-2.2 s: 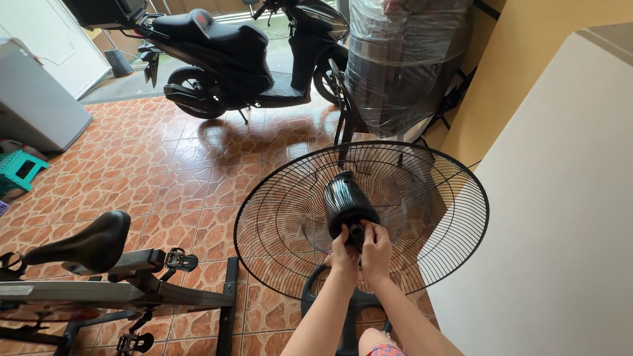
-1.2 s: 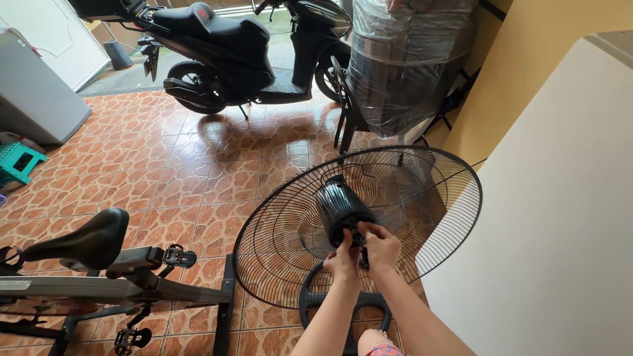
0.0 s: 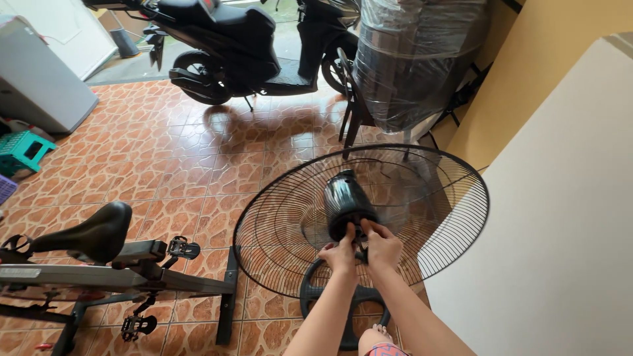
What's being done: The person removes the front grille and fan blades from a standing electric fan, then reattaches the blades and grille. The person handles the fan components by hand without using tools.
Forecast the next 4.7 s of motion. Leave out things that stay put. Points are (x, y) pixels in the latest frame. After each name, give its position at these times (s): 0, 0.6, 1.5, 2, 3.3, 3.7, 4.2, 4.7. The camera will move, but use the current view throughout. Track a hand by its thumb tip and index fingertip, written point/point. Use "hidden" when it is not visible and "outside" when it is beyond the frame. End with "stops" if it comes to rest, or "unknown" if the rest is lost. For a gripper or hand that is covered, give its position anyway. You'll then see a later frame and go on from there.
black wire rear fan grille: (358, 221) (355, 221) (356, 223) (359, 227) (364, 253) (365, 262) (372, 305) (366, 283)
left hand: (353, 224)/(334, 241) (346, 224)/(331, 243) (350, 226)/(332, 245) (349, 230)/(332, 245) (351, 254)/(340, 256) (346, 263)/(340, 263) (342, 289)/(349, 282) (341, 280)/(342, 279)
right hand: (366, 222)/(367, 223) (356, 222)/(357, 227) (361, 225)/(362, 230) (360, 230)/(361, 233) (366, 261)/(365, 254) (367, 264)/(367, 264) (369, 274)/(369, 271) (365, 276)/(363, 270)

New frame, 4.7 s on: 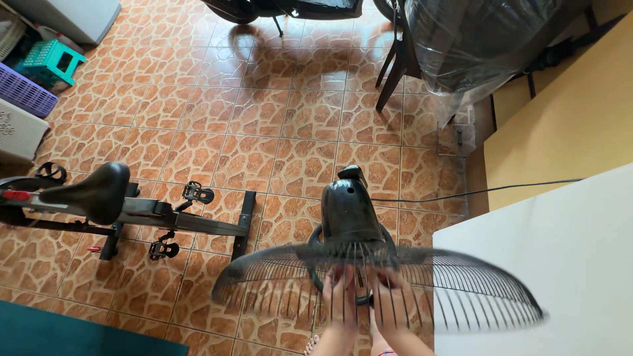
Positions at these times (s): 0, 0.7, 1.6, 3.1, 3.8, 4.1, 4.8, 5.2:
black wire rear fan grille: (372, 279) (366, 242) (376, 248) (365, 231) (380, 221) stops
black grille lock nut: hidden hidden hidden (383, 255) (380, 233) (386, 237) (381, 239) (377, 239)
left hand: (342, 271)/(343, 266) (346, 249)/(337, 257) (359, 248)/(339, 257) (348, 232)/(367, 240) (361, 221)/(371, 242) (365, 225)/(382, 237) (356, 223)/(378, 231) (355, 223)/(378, 233)
right hand: (373, 274)/(371, 265) (364, 247)/(364, 247) (379, 255)/(379, 254) (402, 250)/(391, 237) (393, 234)/(392, 228) (379, 239)/(396, 238) (366, 239)/(392, 236) (373, 250)/(377, 241)

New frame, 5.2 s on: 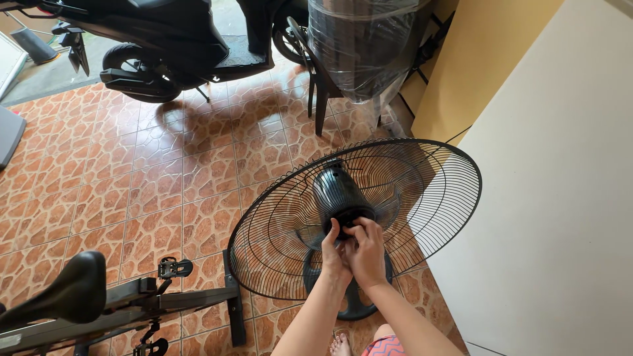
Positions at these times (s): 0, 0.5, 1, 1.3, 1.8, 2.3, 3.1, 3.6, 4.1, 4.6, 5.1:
black wire rear fan grille: (354, 218) (353, 218) (353, 219) (352, 219) (353, 221) (353, 221) (350, 221) (347, 222) (348, 223) (344, 225) (343, 228)
left hand: (331, 221)/(354, 228) (330, 220)/(351, 226) (329, 221)/(350, 226) (330, 220)/(351, 228) (329, 221)/(349, 231) (330, 223)/(351, 230) (329, 225)/(346, 238) (327, 225)/(350, 235) (327, 225)/(350, 238) stops
right hand: (350, 238)/(351, 230) (342, 230)/(363, 224) (345, 244)/(353, 228) (342, 232)/(359, 227) (342, 230)/(363, 228) (348, 246)/(351, 231) (362, 225)/(365, 231) (359, 231)/(358, 230) (360, 231)/(363, 234) (354, 231)/(357, 236) (347, 230)/(350, 247)

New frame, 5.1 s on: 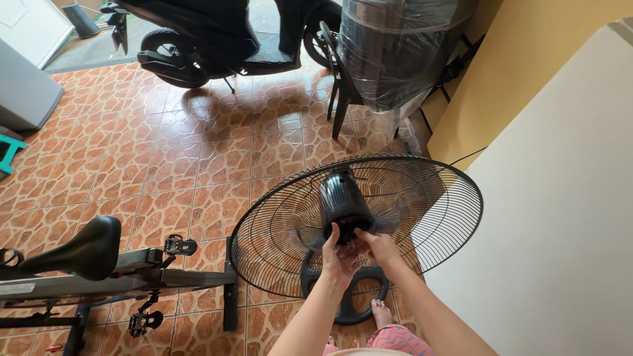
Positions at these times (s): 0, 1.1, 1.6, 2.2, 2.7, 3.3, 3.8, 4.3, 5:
black wire rear fan grille: (354, 225) (361, 217) (361, 214) (351, 219) (339, 211) (339, 211) hidden hidden hidden
left hand: (333, 225)/(355, 238) (358, 226)/(352, 230) (357, 223)/(348, 227) (358, 226)/(349, 227) (344, 231)/(338, 228) (241, 283)/(241, 278) outside outside outside
right hand: (357, 228)/(358, 245) (363, 235)/(360, 242) (360, 235)/(351, 238) (360, 237)/(359, 242) (360, 249)/(345, 251) (267, 267)/(252, 274) outside outside unknown

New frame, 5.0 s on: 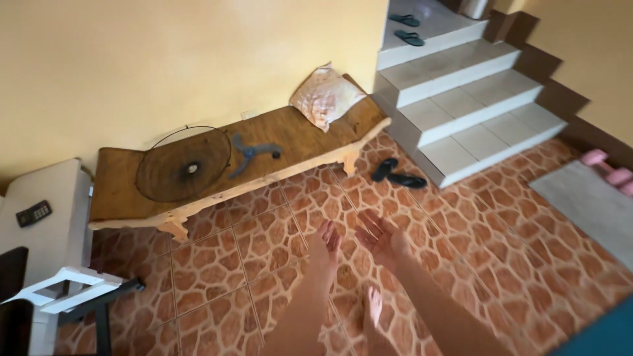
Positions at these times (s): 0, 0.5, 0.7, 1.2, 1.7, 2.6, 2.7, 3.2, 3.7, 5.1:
blue three-blade fan propeller: (247, 152) (247, 152) (247, 152) (247, 152) (268, 158) (278, 150) (277, 147) (241, 190) outside outside
black round blade cap: (276, 154) (276, 154) (276, 154) (276, 154) (297, 167) (291, 147) (288, 141) (250, 167) (214, 317) outside
left hand: (321, 228)/(326, 221) (298, 165)/(299, 161) (293, 157)/(294, 155) (286, 160)/(287, 158) (284, 172)/(271, 171) (289, 158)/(274, 168) (288, 156)/(273, 167) (243, 188)/(239, 204) outside outside
right hand: (381, 218)/(366, 211) (352, 142)/(340, 141) (343, 124)/(334, 126) (305, 139)/(301, 143) (299, 174)/(294, 174) (292, 157)/(290, 154) (290, 150)/(287, 149) (246, 163)/(238, 171) (205, 306)/(200, 333) unknown

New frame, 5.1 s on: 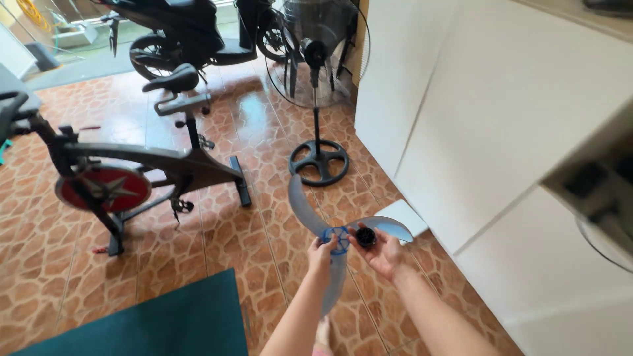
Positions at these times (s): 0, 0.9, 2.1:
blue three-blade fan propeller: (335, 240) (321, 120) (331, 95)
black round blade cap: (365, 236) (340, 135) (336, 107)
left hand: (339, 235)/(336, 234) (320, 116)/(318, 116) (330, 104)/(328, 101)
right hand: (377, 229)/(361, 224) (337, 125)/(333, 126) (330, 93)/(333, 101)

